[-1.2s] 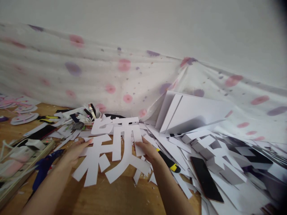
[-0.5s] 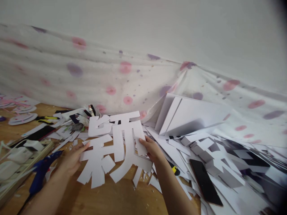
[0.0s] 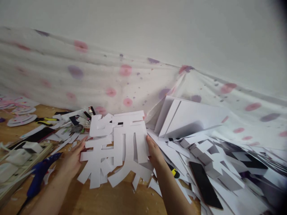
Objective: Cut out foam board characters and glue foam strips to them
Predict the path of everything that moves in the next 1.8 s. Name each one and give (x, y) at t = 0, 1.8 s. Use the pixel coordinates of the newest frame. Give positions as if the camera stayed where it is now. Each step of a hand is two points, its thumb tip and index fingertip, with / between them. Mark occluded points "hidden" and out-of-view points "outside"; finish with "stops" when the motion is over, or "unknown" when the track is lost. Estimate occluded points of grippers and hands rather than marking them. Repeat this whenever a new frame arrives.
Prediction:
left hand: (87, 143)/(88, 136) (103, 153)/(103, 150)
right hand: (147, 135)/(142, 135) (159, 141)/(156, 144)

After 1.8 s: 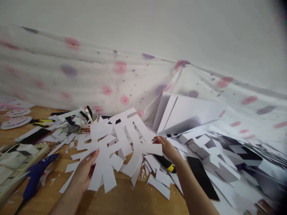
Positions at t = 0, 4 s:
right hand: (157, 138)/(153, 141) (137, 152)/(137, 145)

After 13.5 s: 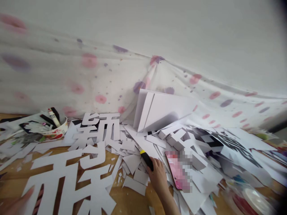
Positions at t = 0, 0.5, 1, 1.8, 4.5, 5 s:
black and yellow utility knife: (147, 160) (144, 165) (143, 164) (143, 164) (143, 164) hidden
right hand: (151, 166)/(150, 158) (147, 169)/(147, 163) (147, 153)/(147, 149) (152, 153)/(151, 147) (149, 157)/(148, 149) (113, 139)/(113, 128)

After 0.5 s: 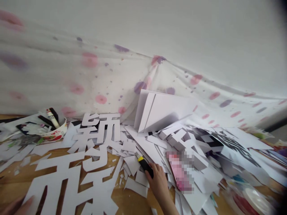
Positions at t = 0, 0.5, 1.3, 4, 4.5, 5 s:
long white foam strip: hidden hidden hidden hidden (59, 125) (61, 117)
right hand: (148, 170)/(148, 164) (149, 154)/(148, 150) (153, 154)/(152, 148) (151, 158)/(149, 150) (114, 140)/(113, 129) (110, 133)/(111, 124)

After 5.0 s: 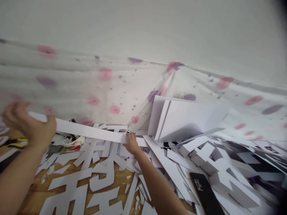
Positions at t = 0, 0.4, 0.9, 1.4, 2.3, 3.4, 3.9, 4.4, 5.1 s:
black and yellow utility knife: hidden hidden hidden hidden (169, 194) (138, 148) (137, 151) (136, 176) (163, 196)
long white foam strip: (81, 130) (76, 117) (76, 125) (81, 125) (87, 130) (77, 133) (79, 133) (81, 132) (83, 129)
left hand: (58, 116)/(37, 103) (125, 141)/(129, 130) (97, 132)/(102, 128) (129, 142)/(125, 129) (119, 142)/(119, 132) (122, 146)/(122, 134) (122, 146)/(122, 136) (121, 142)/(121, 132) (123, 141)/(124, 130)
right hand: (124, 145)/(125, 135) (124, 140)/(126, 129) (137, 144)/(135, 136) (137, 141)/(137, 133) (174, 201)/(172, 190) (139, 151)/(139, 141) (138, 157)/(137, 146) (141, 179)/(137, 166) (143, 152)/(143, 138)

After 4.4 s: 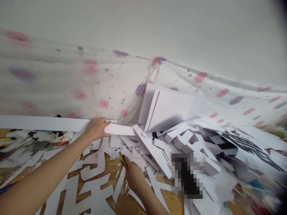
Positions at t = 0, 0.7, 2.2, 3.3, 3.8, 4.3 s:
black and yellow utility knife: (123, 160) (146, 174) (146, 174) (146, 174) (146, 174) hidden
long white foam strip: (67, 125) (69, 122) (60, 113) (55, 122) (85, 148) (138, 159)
left hand: (110, 133)/(110, 124) (112, 132)/(113, 122) (112, 130)/(114, 127) (106, 126)/(110, 118) (147, 158)/(150, 141) (134, 188)/(140, 173)
right hand: (129, 164)/(126, 154) (131, 141)/(132, 129) (122, 135)/(120, 130) (122, 134)/(121, 126) unknown

